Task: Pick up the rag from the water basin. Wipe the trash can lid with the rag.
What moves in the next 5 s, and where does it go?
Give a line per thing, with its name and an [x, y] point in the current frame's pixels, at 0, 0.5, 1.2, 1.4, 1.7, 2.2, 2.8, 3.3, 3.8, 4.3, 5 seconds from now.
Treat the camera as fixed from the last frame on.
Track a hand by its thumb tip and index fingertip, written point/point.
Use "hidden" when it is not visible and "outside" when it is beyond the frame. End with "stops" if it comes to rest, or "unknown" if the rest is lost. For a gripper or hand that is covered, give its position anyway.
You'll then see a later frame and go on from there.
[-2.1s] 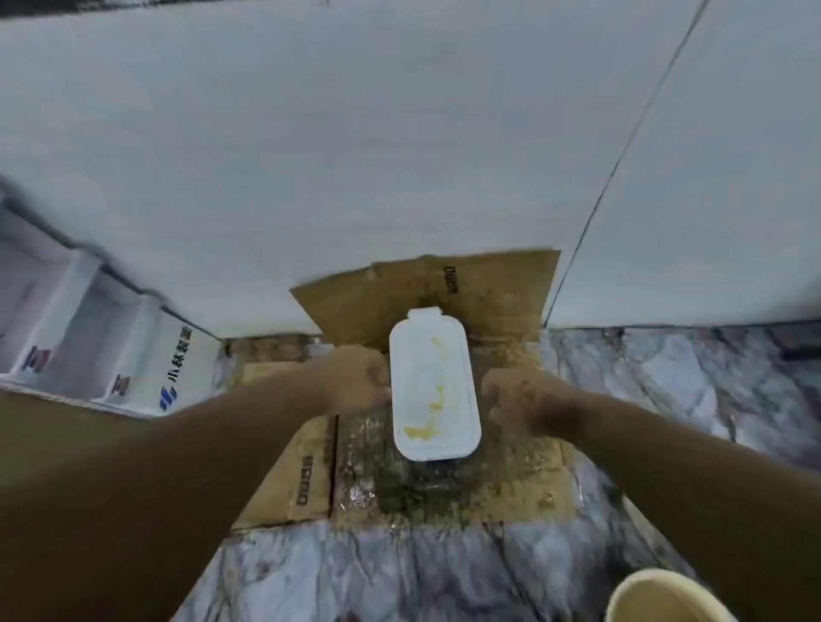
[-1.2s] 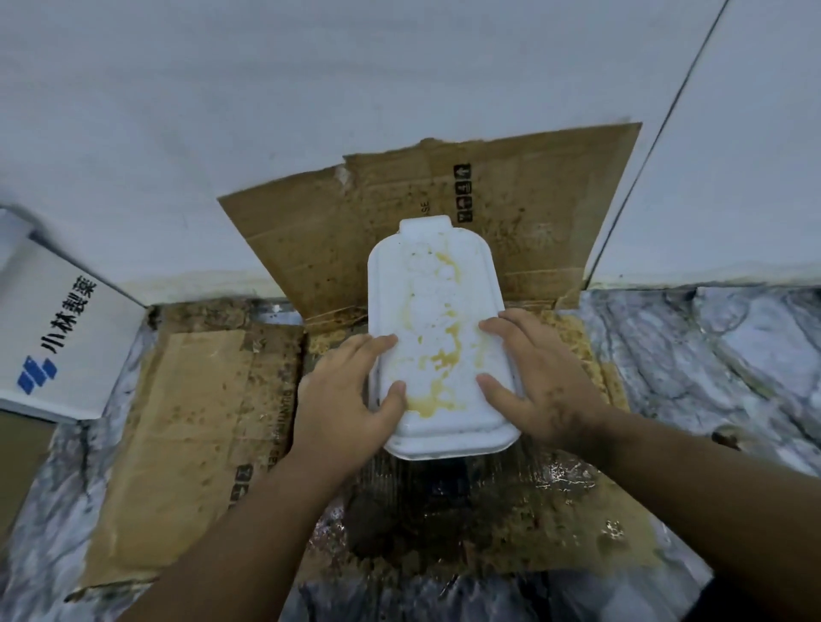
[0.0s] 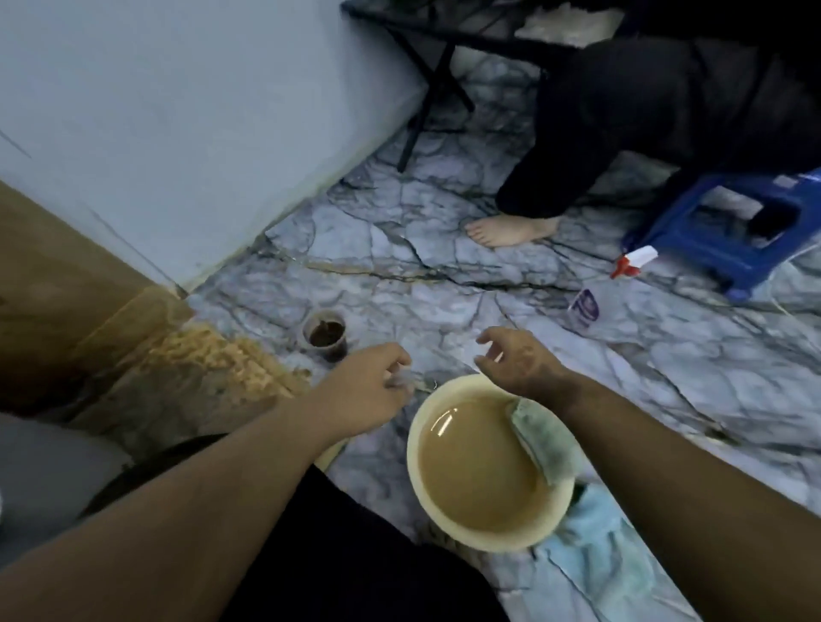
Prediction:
white pedal trash can: [32, 487] [32, 487] [32, 487] [32, 487] [32, 487] [32, 487] [32, 487] [32, 487] outside outside outside
pale green rag: [544, 439] [551, 440] [554, 402] [544, 380] [255, 506] hidden hidden outside outside outside outside
left hand: [412, 382]/[408, 360] [456, 420]/[456, 396] [446, 409]/[453, 384] [402, 390]/[408, 360] [179, 386]/[171, 334] unknown
right hand: [473, 359]/[478, 343] [538, 416]/[514, 393] [570, 390]/[550, 376] [547, 335]/[509, 316] [333, 272]/[299, 257] unknown

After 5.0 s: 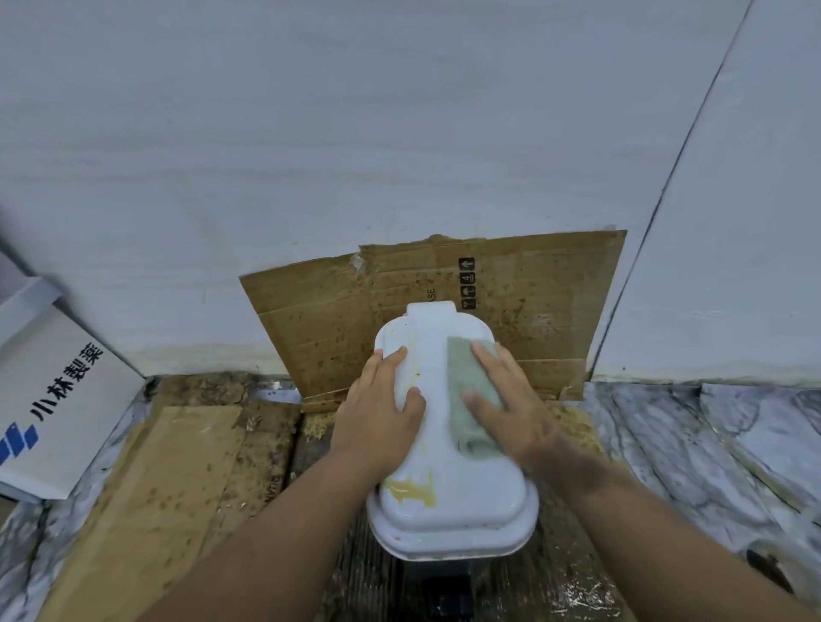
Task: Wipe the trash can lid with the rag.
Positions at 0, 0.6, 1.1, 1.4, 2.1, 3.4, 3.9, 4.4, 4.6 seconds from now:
pale green rag: [471, 392] [435, 321] [447, 328] [490, 424] [454, 329] [453, 324] [504, 478] [508, 496] [490, 496]
right hand: [465, 391]/[474, 343] [426, 300]/[431, 302] [427, 330]/[436, 296] [473, 433]/[483, 374] [432, 321]/[446, 292] [431, 320]/[442, 296] [496, 482]/[501, 431] [485, 533]/[486, 434] [447, 532]/[475, 429]

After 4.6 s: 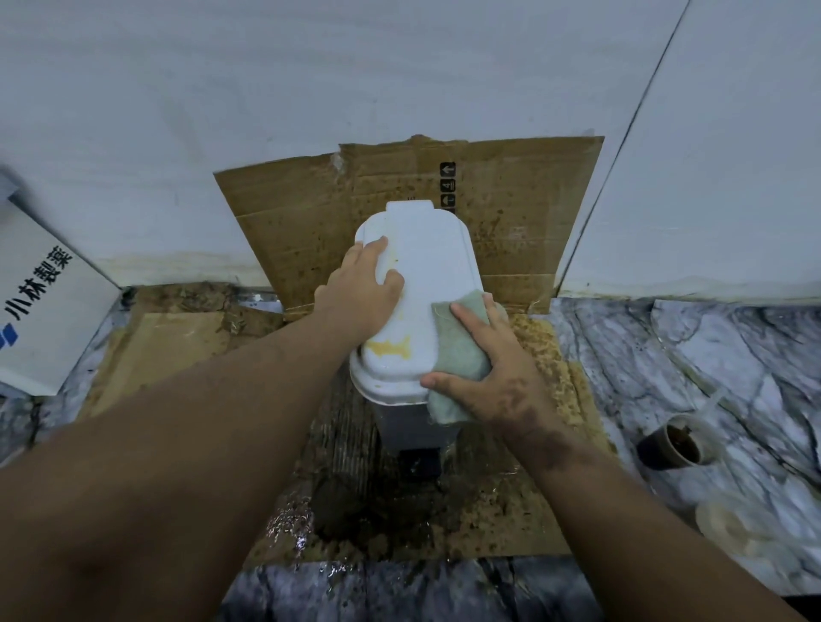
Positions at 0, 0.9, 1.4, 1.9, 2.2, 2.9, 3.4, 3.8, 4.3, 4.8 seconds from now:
pale green rag: [459, 353] [465, 354] [460, 348] [467, 350] [449, 350] [450, 350] [461, 370] [461, 321] [435, 250] [414, 219]
left hand: [393, 269]/[382, 239] [394, 269]/[382, 240] [394, 270]/[384, 240] [394, 270]/[382, 241] [394, 270]/[384, 240] [393, 269]/[383, 240] [394, 268]/[382, 238] [394, 266]/[384, 237] [396, 267]/[386, 236] [392, 268]/[365, 224]
right hand: [421, 378]/[449, 301] [415, 403]/[453, 325] [391, 398]/[436, 333] [446, 366]/[460, 306] [400, 370]/[437, 317] [407, 365]/[443, 326] [433, 366]/[489, 334] [429, 305]/[441, 258] [429, 243]/[443, 217] [388, 218]/[394, 190]

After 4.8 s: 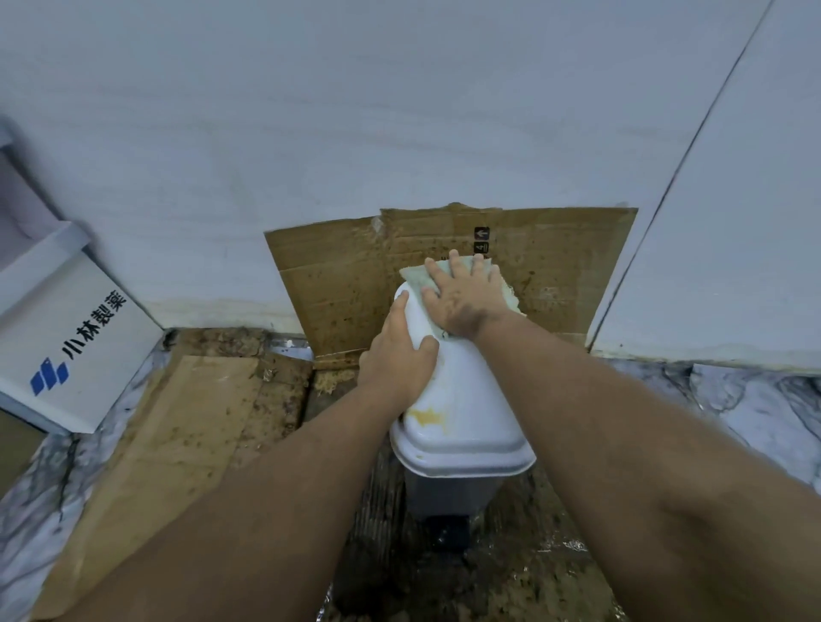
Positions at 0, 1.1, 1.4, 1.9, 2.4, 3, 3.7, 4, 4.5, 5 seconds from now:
white pedal trash can: [454, 391] [460, 392] [455, 390] [454, 384] [456, 390] [457, 381] [452, 387] [459, 391] [455, 372] [462, 384]
pale green rag: [452, 285] [456, 288] [444, 292] [453, 286] [436, 317] [449, 415] [439, 285] [435, 321] [448, 416] [448, 421]
left hand: [431, 335]/[405, 290] [469, 305]/[452, 273] [445, 302]/[431, 276] [455, 284]/[448, 257] [443, 324]/[431, 293] [468, 445]/[436, 393] [434, 283]/[428, 262] [430, 320]/[421, 291] [472, 439]/[439, 404] [460, 447]/[433, 397]
right hand: [427, 284]/[433, 256] [480, 320]/[493, 305] [476, 332]/[490, 311] [474, 333]/[493, 305] [485, 330]/[490, 323] [483, 320]/[490, 316] [475, 320]/[489, 306] [474, 319]/[486, 309] [472, 330]/[482, 321] [475, 316]/[484, 312]

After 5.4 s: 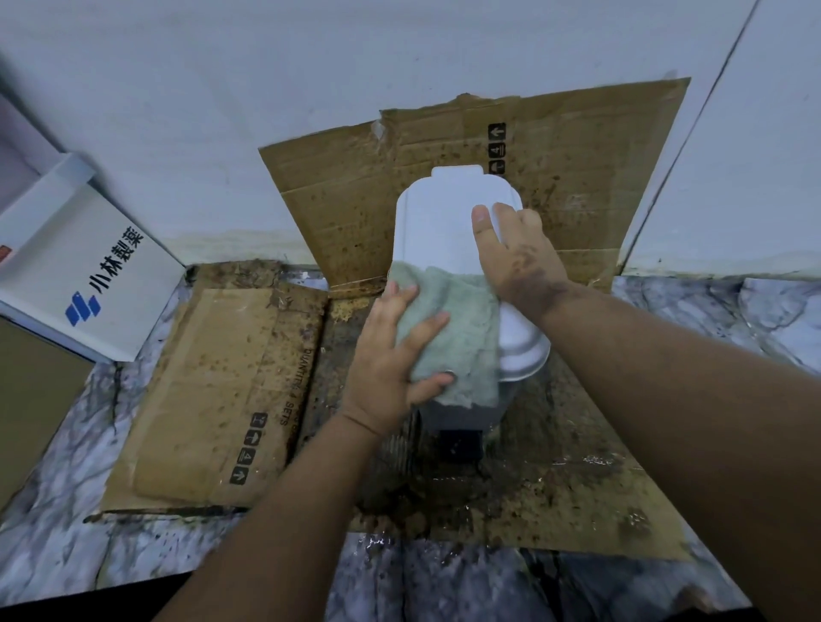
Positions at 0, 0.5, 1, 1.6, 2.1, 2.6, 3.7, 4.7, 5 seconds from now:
pale green rag: [449, 331] [449, 321] [442, 316] [473, 321] [463, 324] [417, 290] [439, 343] [447, 206] [451, 221]
left hand: [456, 363]/[443, 309] [462, 367]/[462, 288] [454, 361]/[455, 289] [510, 353]/[469, 286] [500, 354]/[458, 288] [414, 322]/[422, 247] [445, 364]/[422, 305] [441, 181]/[432, 163] [450, 196]/[434, 168]
right hand: [488, 214]/[490, 215] [479, 213]/[489, 210] [471, 208]/[486, 219] [487, 207]/[484, 229] [463, 242]/[498, 208] [469, 229]/[498, 205] [476, 217]/[492, 210] [485, 210]/[495, 204] [500, 211]/[492, 213]

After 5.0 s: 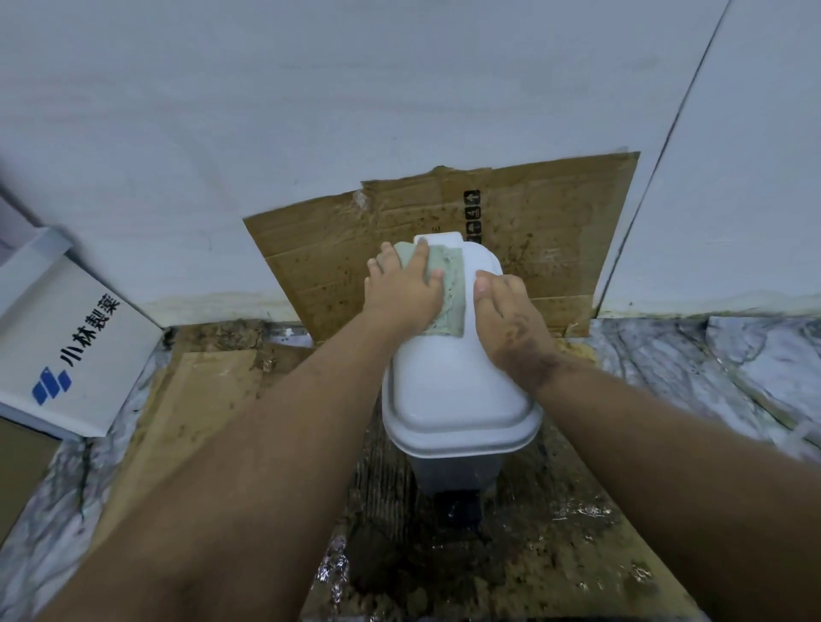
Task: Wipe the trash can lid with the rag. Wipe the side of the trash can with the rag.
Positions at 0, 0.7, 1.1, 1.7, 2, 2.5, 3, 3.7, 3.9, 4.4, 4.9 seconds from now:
white pedal trash can: [453, 362] [459, 372] [466, 377] [471, 378] [469, 376] [463, 374] [448, 372] [392, 367] [396, 364] [382, 367] [370, 375]
pale green rag: [436, 289] [450, 395] [456, 330] [450, 306] [440, 301] [458, 299] [452, 295] [426, 367] [419, 365] [383, 278] [399, 368]
left hand: [434, 267]/[417, 239] [456, 377]/[427, 329] [468, 308]/[441, 271] [477, 340]/[442, 299] [488, 348]/[440, 301] [482, 351]/[409, 286] [473, 359]/[407, 294] [380, 346]/[370, 312] [391, 336]/[382, 300] [366, 339]/[366, 295] [358, 339]/[356, 295]
right hand: [483, 283]/[475, 282] [496, 336]/[498, 302] [515, 363]/[513, 328] [513, 364]/[508, 333] [467, 296]/[470, 270] [488, 305]/[492, 276] [417, 293]/[426, 264] [429, 364]/[435, 326] [421, 376]/[433, 316] [374, 251]/[360, 249] [394, 362]/[404, 327]

